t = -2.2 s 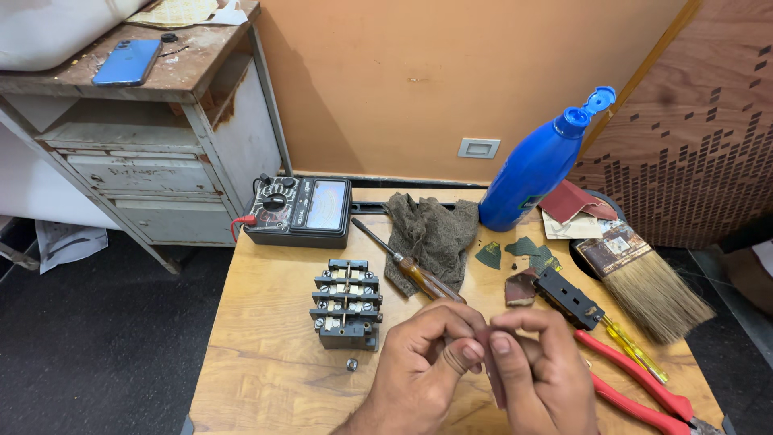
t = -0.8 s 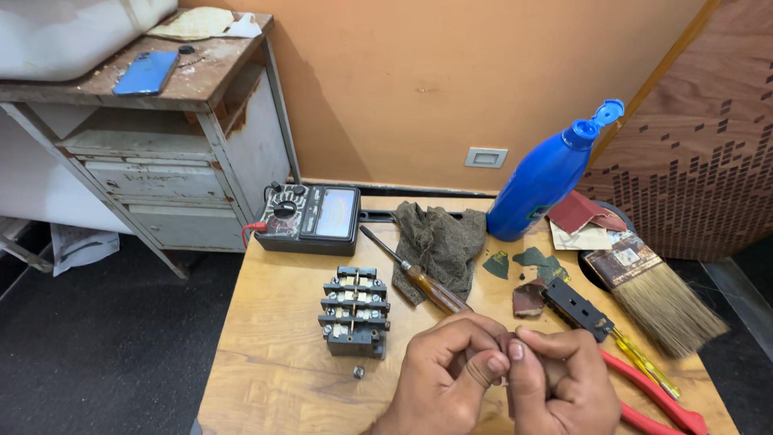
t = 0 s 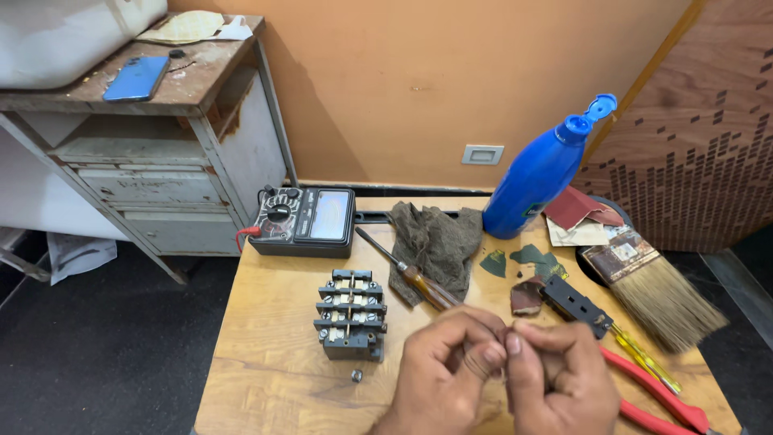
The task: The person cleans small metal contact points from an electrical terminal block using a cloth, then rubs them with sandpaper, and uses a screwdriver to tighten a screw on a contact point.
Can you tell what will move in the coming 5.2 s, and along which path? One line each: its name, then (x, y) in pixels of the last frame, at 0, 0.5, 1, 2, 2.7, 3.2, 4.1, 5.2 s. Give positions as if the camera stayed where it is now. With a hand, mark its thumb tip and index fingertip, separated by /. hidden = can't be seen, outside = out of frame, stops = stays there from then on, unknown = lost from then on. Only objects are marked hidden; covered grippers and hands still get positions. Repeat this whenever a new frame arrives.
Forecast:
small metal contact point: hidden hidden hidden (492, 343) (491, 331) hidden hidden (484, 330)
folded reddish-brown sandpaper piece: (506, 341) (505, 331) (498, 321) (542, 348) (520, 342) (496, 345) (483, 324) (490, 318)
left hand: (503, 348)/(500, 356) (503, 350)/(500, 360) (500, 357)/(496, 366) (486, 346)/(485, 350) (472, 335)/(486, 338) (485, 358)/(489, 359) (476, 335)/(480, 333) (483, 336)/(489, 335)
right hand: (517, 332)/(525, 329) (516, 331)/(522, 327) (513, 326)/(519, 317) (510, 343)/(506, 325) (525, 332)/(511, 315) (508, 333)/(503, 313) (495, 312)/(489, 297) (500, 310)/(494, 297)

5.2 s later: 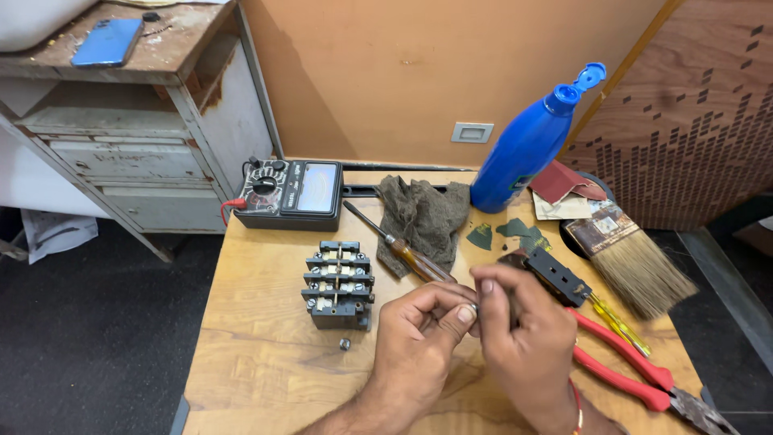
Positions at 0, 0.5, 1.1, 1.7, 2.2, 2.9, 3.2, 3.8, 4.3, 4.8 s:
small metal contact point: (472, 308) (469, 302) (484, 314) (476, 301) hidden hidden hidden (472, 295) (472, 292) hidden
folded reddish-brown sandpaper piece: (478, 296) (474, 299) (482, 280) (528, 320) (484, 289) hidden hidden (521, 313) (504, 333) (492, 312)
left hand: (471, 314)/(477, 313) (468, 309)/(473, 308) (473, 318)/(481, 313) (465, 305)/(476, 304) (479, 317)/(481, 319) (465, 298)/(469, 299) (470, 305)/(473, 311) (460, 299)/(464, 296) (462, 302)/(470, 302) (468, 310)/(474, 303)
right hand: (488, 288)/(483, 276) (485, 287)/(480, 274) (490, 267)/(481, 258) (491, 305)/(495, 293) (493, 277)/(491, 263) (480, 294)/(476, 277) (486, 295)/(481, 280) (490, 301)/(486, 295) (503, 297)/(495, 282) (480, 291)/(476, 278)

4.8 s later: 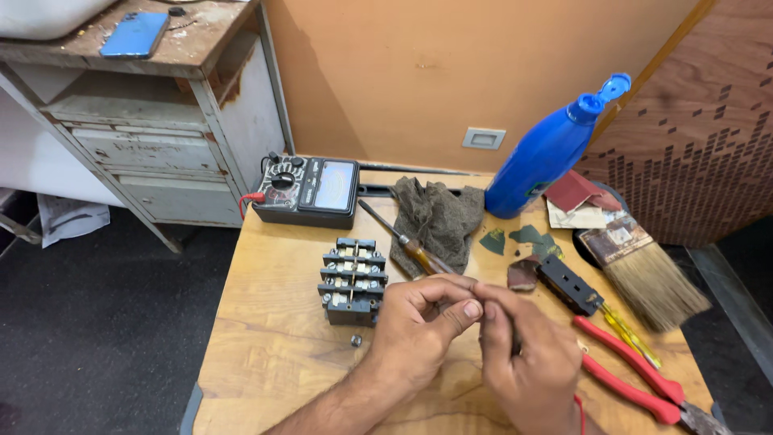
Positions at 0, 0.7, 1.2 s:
folded reddish-brown sandpaper piece: (504, 311) (489, 282) hidden
left hand: (480, 308)/(485, 301) (482, 308)/(488, 305) (466, 294)/(475, 290)
right hand: (494, 289)/(490, 276) (503, 274)/(494, 260) (485, 290)/(478, 274)

